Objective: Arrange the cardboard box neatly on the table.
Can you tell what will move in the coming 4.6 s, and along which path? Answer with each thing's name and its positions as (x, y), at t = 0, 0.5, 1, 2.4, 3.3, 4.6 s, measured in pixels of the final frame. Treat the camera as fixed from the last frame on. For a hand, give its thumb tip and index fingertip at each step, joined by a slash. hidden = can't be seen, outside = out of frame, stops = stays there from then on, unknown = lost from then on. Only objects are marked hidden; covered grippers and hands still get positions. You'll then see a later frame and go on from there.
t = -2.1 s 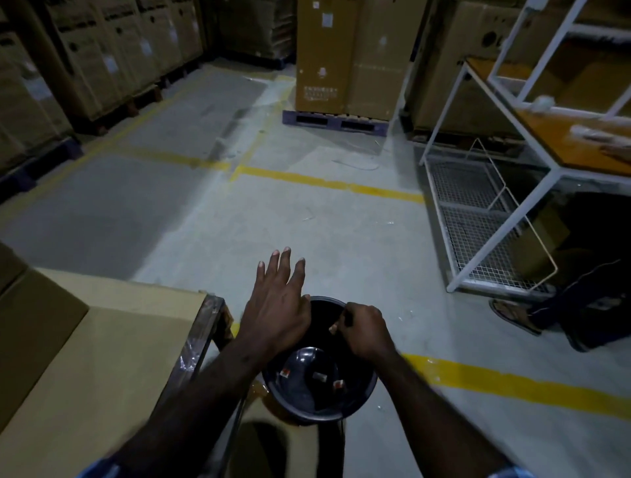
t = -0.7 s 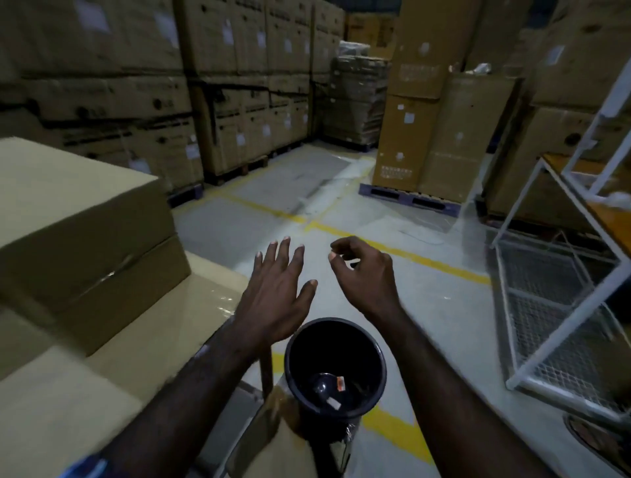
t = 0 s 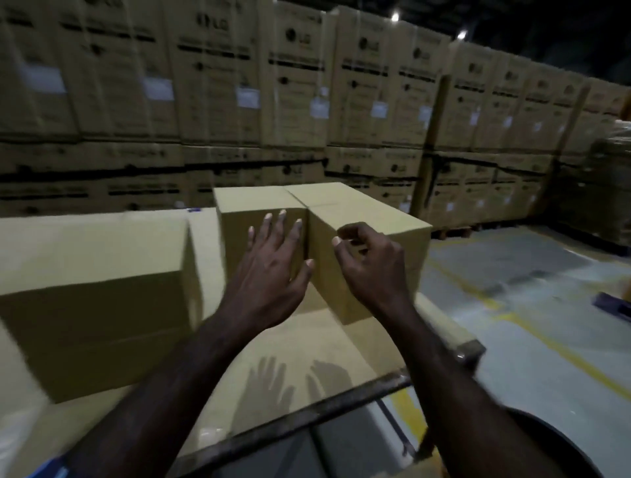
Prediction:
plain brown cardboard box: (104, 301) (104, 301) (108, 296) (275, 288) (283, 285) (305, 283)
left hand: (313, 256)/(299, 211) (78, 248)/(78, 214) (59, 266)/(53, 250) (256, 242)/(242, 229) (277, 242)/(259, 232) (213, 219)/(200, 201)
right hand: (336, 239)/(338, 234) (131, 240)/(148, 232) (130, 253)/(158, 245) (303, 234)/(310, 233) (318, 233)/(322, 238) (246, 212)/(254, 216)

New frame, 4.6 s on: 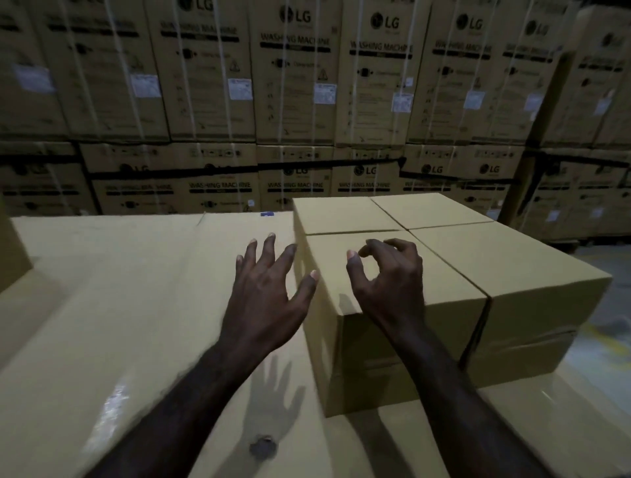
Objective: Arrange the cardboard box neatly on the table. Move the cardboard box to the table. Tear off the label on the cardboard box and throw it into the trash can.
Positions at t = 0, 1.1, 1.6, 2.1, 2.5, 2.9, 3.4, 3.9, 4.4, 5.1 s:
plain brown cardboard box: hidden outside outside outside outside outside outside outside (108, 314) (94, 316)
left hand: (315, 270)/(294, 237) outside outside outside outside outside outside outside (45, 248)/(37, 241) (47, 278)/(46, 257)
right hand: (353, 256)/(361, 258) outside outside outside outside outside outside outside (112, 257)/(149, 250) (108, 276)/(130, 263)

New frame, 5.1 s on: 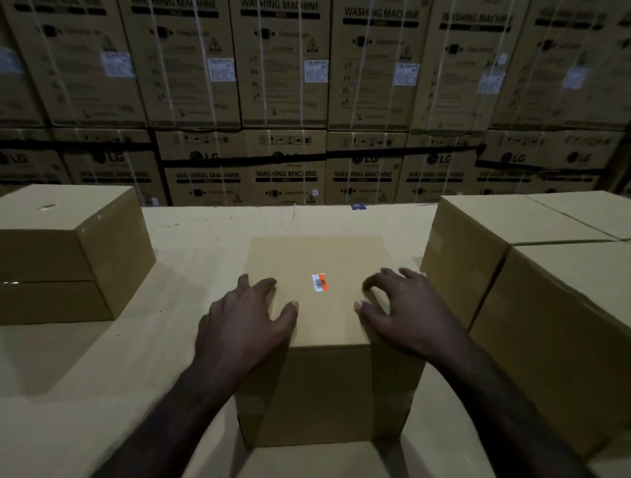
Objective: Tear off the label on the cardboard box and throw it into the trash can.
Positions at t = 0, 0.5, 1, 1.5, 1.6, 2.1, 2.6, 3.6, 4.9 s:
left hand: (298, 300)/(273, 272) (303, 286)/(291, 261) stops
right hand: (359, 300)/(362, 281) (346, 273)/(323, 270) (338, 275)/(316, 272) (336, 271)/(318, 274) (337, 273)/(319, 276) (333, 287)/(324, 247) (329, 288)/(327, 246) (327, 289)/(324, 248) (320, 269)/(306, 273)

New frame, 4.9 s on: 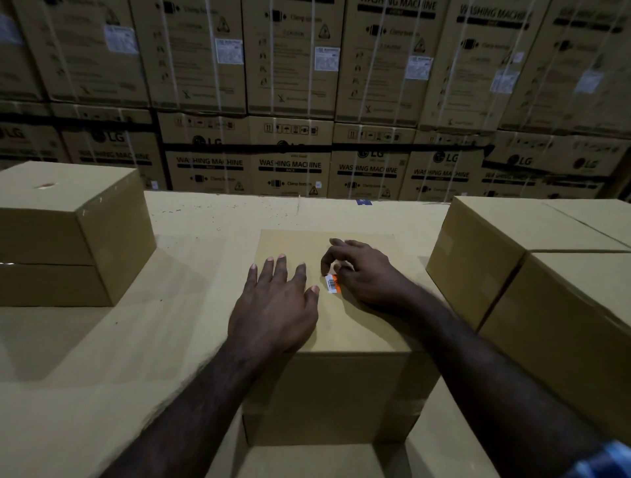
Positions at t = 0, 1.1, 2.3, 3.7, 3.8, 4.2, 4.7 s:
small orange and white label: (332, 284) (332, 283) (331, 284) (352, 301) (350, 302) (355, 298) (352, 293)
right hand: (334, 267)/(320, 271) (334, 273)/(318, 272) (325, 272)/(321, 268) (350, 272)/(345, 278) (347, 273)/(341, 280) (353, 267)/(349, 277) (351, 264)/(347, 271)

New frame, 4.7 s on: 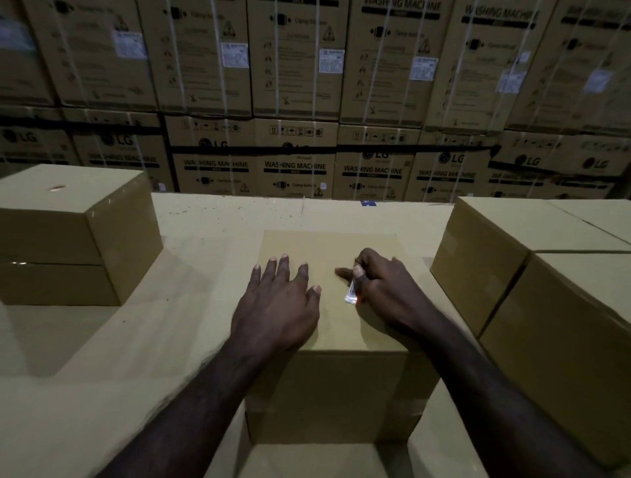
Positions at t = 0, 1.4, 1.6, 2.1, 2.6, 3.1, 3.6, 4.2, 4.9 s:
small orange and white label: (353, 293) (376, 277) (389, 279) (514, 338) outside hidden hidden outside outside
left hand: (318, 285)/(305, 256) (320, 279)/(305, 250) (337, 278)/(322, 241) (452, 331)/(435, 259) outside unknown
right hand: (352, 265)/(348, 271) (384, 250)/(381, 255) (397, 252)/(395, 258) (537, 311)/(529, 314) outside unknown

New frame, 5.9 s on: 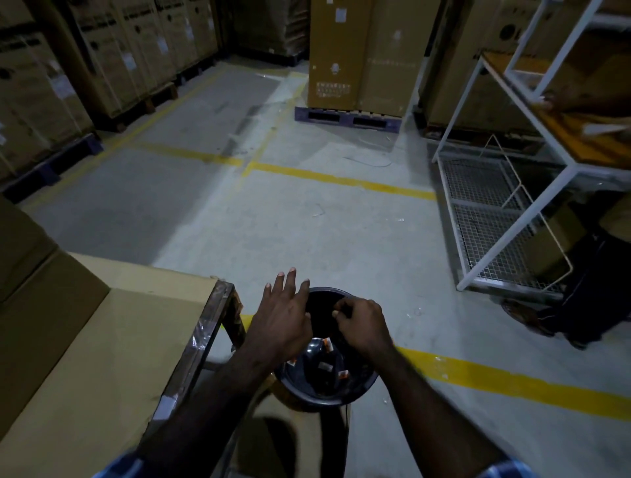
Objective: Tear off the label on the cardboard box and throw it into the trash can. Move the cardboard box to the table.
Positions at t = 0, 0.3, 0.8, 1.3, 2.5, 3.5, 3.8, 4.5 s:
left hand: (305, 309)/(304, 273) (315, 310)/(308, 272) (317, 347)/(283, 283) unknown
right hand: (334, 313)/(336, 312) (341, 299)/(340, 297) (353, 306)/(344, 293) unknown

